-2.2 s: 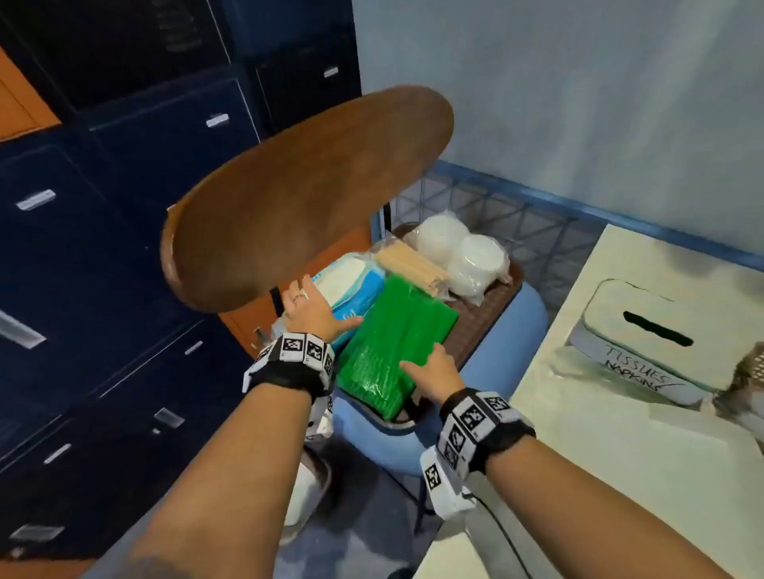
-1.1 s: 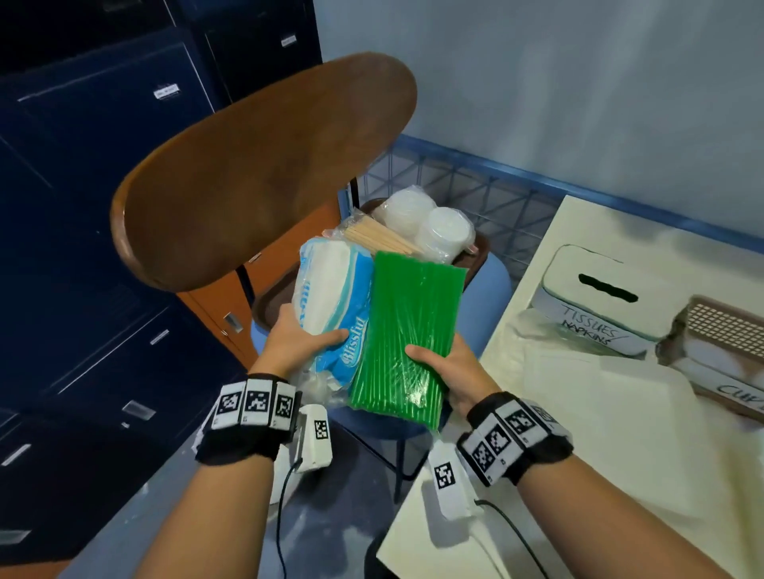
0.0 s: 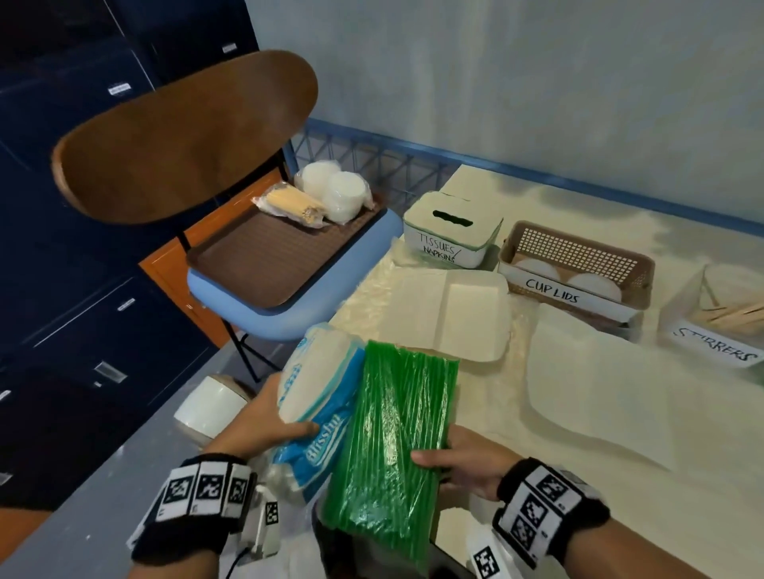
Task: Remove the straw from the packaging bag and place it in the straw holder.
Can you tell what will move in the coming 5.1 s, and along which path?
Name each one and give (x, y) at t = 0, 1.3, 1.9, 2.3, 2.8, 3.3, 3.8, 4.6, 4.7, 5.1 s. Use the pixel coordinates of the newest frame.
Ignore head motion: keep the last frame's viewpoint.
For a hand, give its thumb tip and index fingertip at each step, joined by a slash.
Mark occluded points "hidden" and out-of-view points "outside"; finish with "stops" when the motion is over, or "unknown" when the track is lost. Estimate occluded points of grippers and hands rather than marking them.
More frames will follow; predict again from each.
blue and white tissue pack: (318, 404) (324, 360) stops
zip bag of green straws: (392, 444) (417, 393) stops
bag of wooden stirrers: (291, 204) (291, 204) (291, 204) (290, 199) (277, 198) (249, 177) (328, 214) (505, 447) (520, 460) (566, 482)
bag of white cup lids: (333, 189) (333, 189) (333, 189) (320, 182) (319, 208) (291, 181) (390, 231) (586, 527) (598, 533) (607, 524)
left hand: (319, 433)/(301, 378) (266, 260)/(250, 258) (246, 145)/(229, 165) (288, 202)/(280, 210) (296, 208)/(293, 222) (273, 197)/(272, 201) (359, 247)/(365, 236) (483, 484)/(479, 419) (494, 495)/(481, 418) (500, 480)/(483, 424)
right hand: (406, 460)/(419, 443) (397, 316)/(420, 271) (278, 102)/(296, 107) (320, 169)/(346, 169) (292, 199)/(333, 206) (288, 179)/(299, 174) (390, 221)/(422, 204) (553, 522)/(567, 459) (559, 517)/(570, 461) (550, 481)/(554, 461)

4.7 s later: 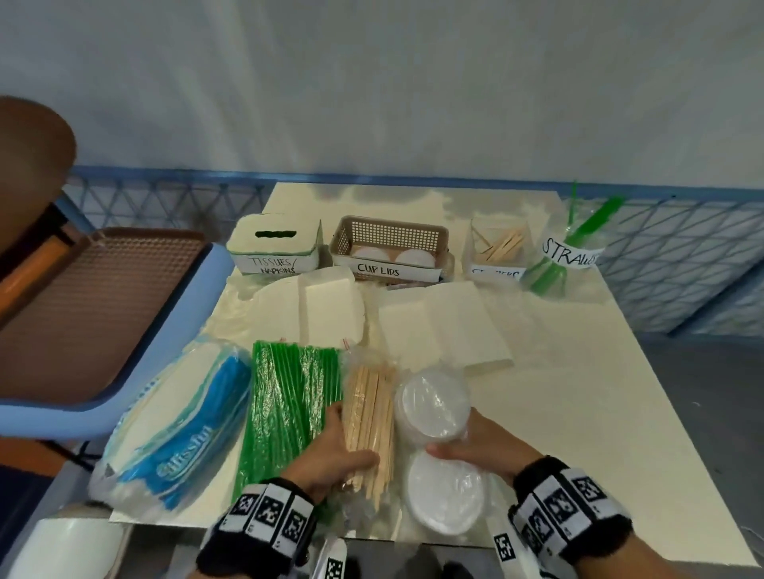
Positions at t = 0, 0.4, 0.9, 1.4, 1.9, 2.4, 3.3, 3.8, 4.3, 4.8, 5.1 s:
zip bag of green straws: (290, 408) (290, 408) (300, 417) (287, 420) (340, 327) (508, 364) (535, 372) (520, 371) (509, 368) (519, 369) (518, 351)
bag of wooden stirrers: (369, 424) (402, 422) (442, 390) stops
bag of white cup lids: (438, 448) (427, 430) (443, 448) stops
left hand: (379, 464)/(354, 405) (383, 448)/(358, 408) (294, 412)/(254, 392) (293, 422)/(244, 409) (338, 326)/(310, 316) (496, 331)/(482, 321) (535, 327)/(531, 339) (509, 307)/(517, 311) (502, 309)/(495, 314) (473, 297)/(466, 307) (438, 305)/(441, 302)
right hand: (421, 452)/(427, 403) (417, 427)/(420, 409) (404, 379)/(425, 324) (293, 438)/(319, 386) (353, 335)/(382, 288) (523, 369)/(528, 349) (531, 329)/(534, 342) (513, 305)/(507, 320) (502, 308)/(491, 313) (513, 306)/(522, 312) (555, 297)/(560, 302)

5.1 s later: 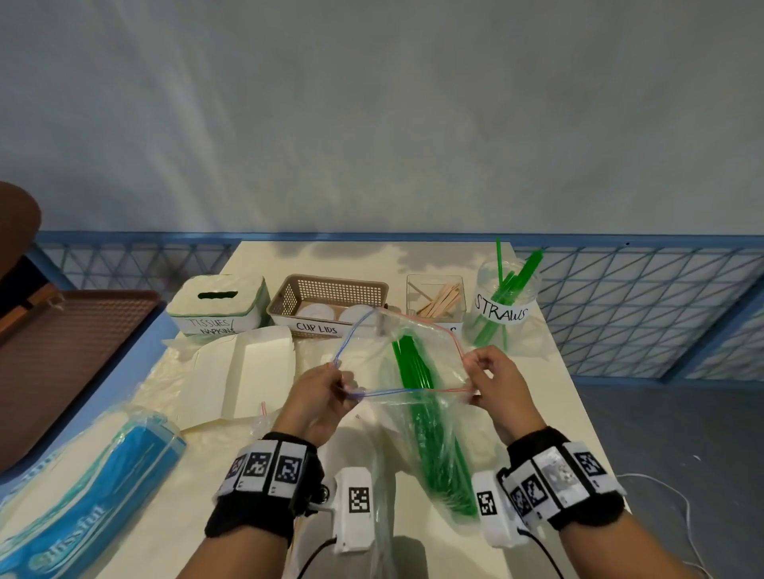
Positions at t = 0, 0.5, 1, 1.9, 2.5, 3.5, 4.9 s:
zip bag of green straws: (424, 418) (431, 422) (427, 427) (415, 416) (424, 412) (424, 418) (397, 416)
left hand: (345, 369)/(342, 367) (366, 378)/(356, 386) (389, 383)/(380, 384) (384, 352)/(368, 364) (404, 346)/(391, 338) (389, 314)/(413, 324) (328, 362)/(329, 366)
right hand: (464, 358)/(465, 365) (466, 364)/(477, 336) (410, 412)/(406, 363) (393, 409)/(407, 374) (401, 403)/(413, 373) (386, 372)/(399, 352) (496, 217)/(507, 214)

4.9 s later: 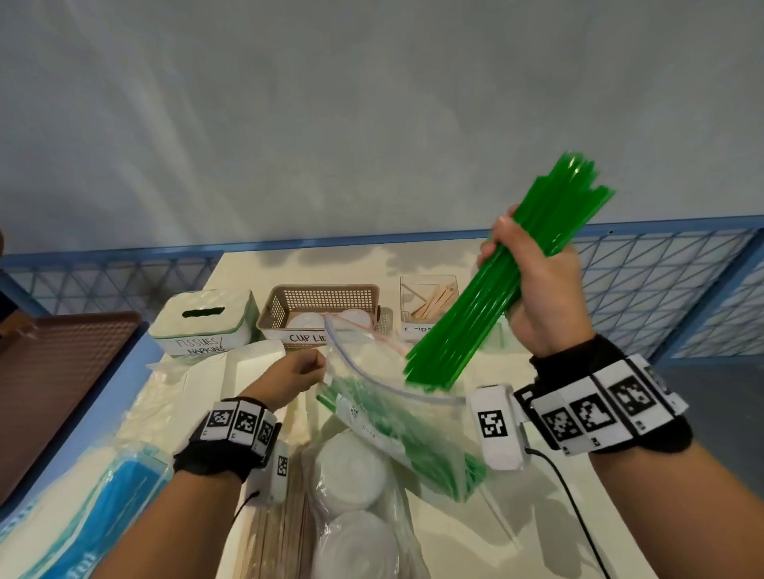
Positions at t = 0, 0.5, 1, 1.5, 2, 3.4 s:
zip bag of green straws: (400, 424) (433, 452) stops
bunch of green straws: (507, 272) (618, 166) (626, 158) (552, 203) (558, 207) (492, 264)
left hand: (326, 376)/(327, 380) (364, 240)/(358, 230) (523, 296)/(511, 268) (485, 252)/(482, 264) (483, 255)/(478, 264) (466, 240)/(446, 227)
right hand: (496, 219)/(508, 216) (604, 128)/(627, 126) (614, 145)/(646, 141) (537, 191)/(561, 185) (551, 199)/(574, 193) (519, 250)/(552, 219)

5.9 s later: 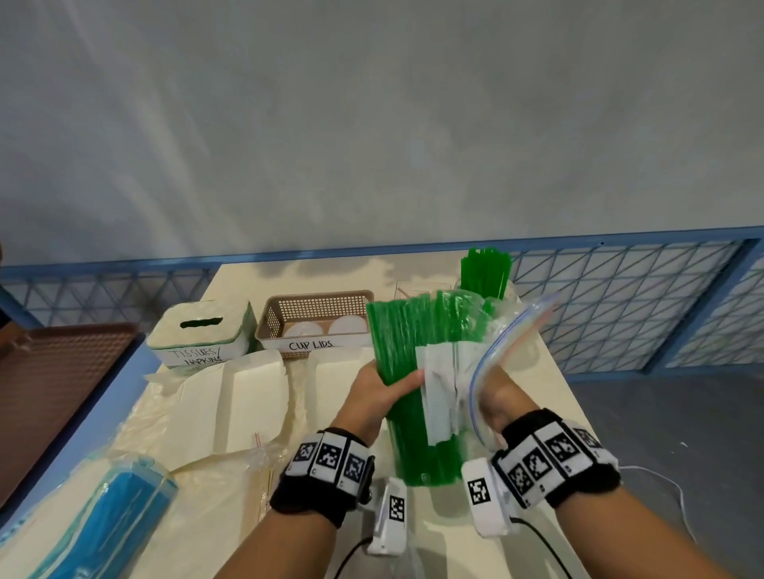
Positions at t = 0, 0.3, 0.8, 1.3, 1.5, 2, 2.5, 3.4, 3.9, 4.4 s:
zip bag of green straws: (439, 380) (429, 369) (417, 355) (413, 357) (409, 351) (410, 344) (407, 337) (395, 336) (378, 328) (342, 330)
bunch of green straws: hidden hidden hidden hidden hidden hidden (427, 337) (420, 332) (436, 315) (462, 314)
left hand: (423, 375)/(412, 363) (413, 360)/(402, 351) (393, 375)/(379, 367) (385, 384)/(372, 371) (380, 378)/(364, 360) (390, 368)/(381, 352) (373, 351)/(356, 332) (381, 365)/(380, 343) (364, 336)/(346, 334) (337, 335)/(318, 339)
right hand: (433, 367)/(425, 367) (417, 367)/(398, 376) (445, 364)/(432, 373) (417, 384)/(418, 368) (423, 374)/(425, 358) (410, 369)/(405, 363) (425, 354)/(410, 357) (401, 365)/(408, 342) (423, 349)/(434, 330) (454, 347)/(455, 335)

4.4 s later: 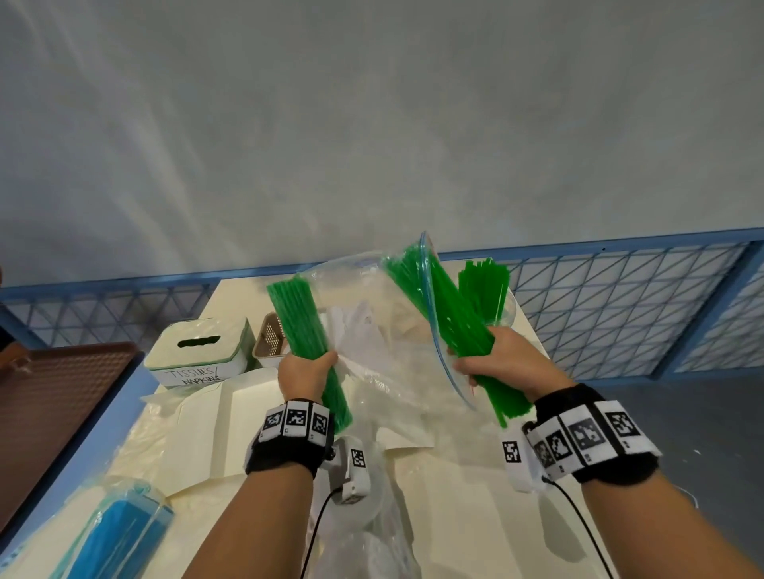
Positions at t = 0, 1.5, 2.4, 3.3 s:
zip bag of green straws: (340, 346) (366, 311) (358, 326) (318, 329)
bunch of green straws: (460, 331) (494, 260) (490, 297) (492, 295)
left hand: (334, 354)/(315, 357) (393, 308)/(379, 301) (384, 325)/(368, 321) (308, 339)/(288, 323)
right hand: (451, 366)/(453, 354) (467, 274)/(486, 258) (490, 263)/(507, 253) (416, 304)/(414, 302)

